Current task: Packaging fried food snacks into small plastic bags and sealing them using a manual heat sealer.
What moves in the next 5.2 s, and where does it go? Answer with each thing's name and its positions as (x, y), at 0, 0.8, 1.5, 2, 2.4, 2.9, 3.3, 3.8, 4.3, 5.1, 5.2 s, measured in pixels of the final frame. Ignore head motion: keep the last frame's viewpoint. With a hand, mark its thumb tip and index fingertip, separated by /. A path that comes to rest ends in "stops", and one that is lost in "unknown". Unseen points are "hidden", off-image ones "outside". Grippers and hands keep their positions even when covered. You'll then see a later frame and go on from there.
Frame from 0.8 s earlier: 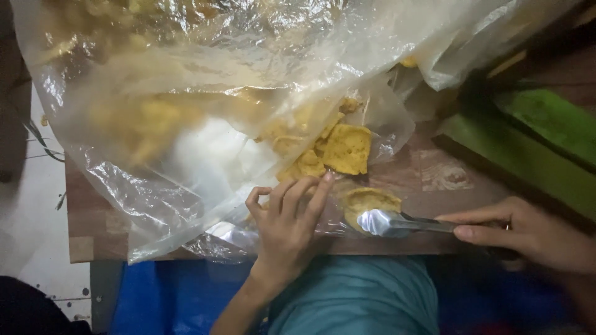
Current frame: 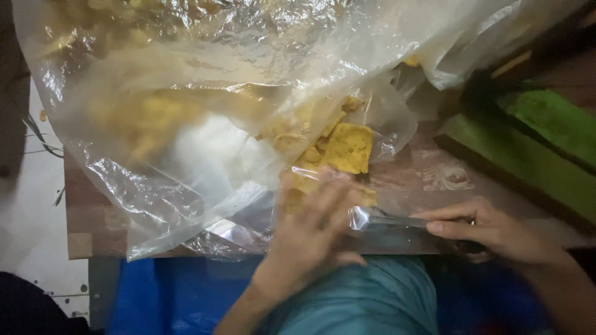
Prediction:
metal tongs: (421, 226) (412, 244) (430, 233) (461, 218) (385, 103) (374, 80) (346, 85) (450, 178) (460, 209) (461, 220) (459, 219)
small clear plastic bag: (326, 205) (344, 228) (344, 231) (319, 222) (307, 190) (295, 159) (296, 176) (305, 187) (314, 188) (311, 202) (311, 200)
yellow fried snack piece: (354, 208) (344, 236) (340, 232) (297, 233) (291, 196) (273, 156) (272, 182) (284, 197) (296, 201) (294, 210) (297, 210)
yellow fried snack piece: hidden hidden hidden hidden hidden hidden hidden (392, 151) (394, 196) (393, 219) (392, 215)
left hand: (374, 263)/(361, 202) (364, 265)/(347, 198) (368, 231)/(350, 193) (336, 219)/(316, 192) (318, 182)/(301, 157) (306, 145)/(287, 119) (306, 173)/(284, 136) (321, 194)/(294, 154) (325, 198)/(298, 152) (308, 195)/(316, 169) (310, 201)/(307, 165)
right hand: (431, 232)/(409, 223) (432, 243)/(404, 237) (449, 247)/(425, 224) (513, 244)/(486, 195) (366, 112)/(377, 73) (364, 88)/(378, 48) (342, 88)/(361, 80) (480, 198)/(463, 176) (494, 222)/(467, 202) (496, 227)/(465, 211) (494, 227)/(465, 209)

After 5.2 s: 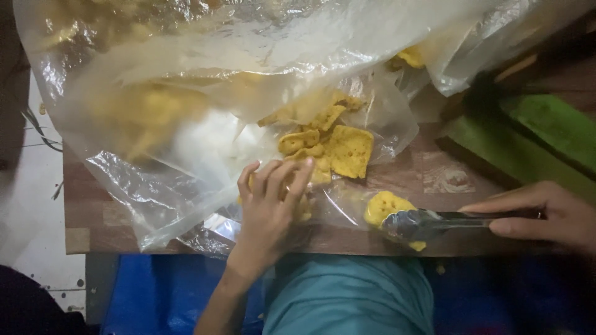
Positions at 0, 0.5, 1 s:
metal tongs: (459, 221) (452, 229) (447, 216)
yellow fried snack piece: (392, 216) (390, 231) (391, 218)
left hand: (311, 201)/(309, 164) (306, 197)/(306, 161) (295, 200)/(318, 171)

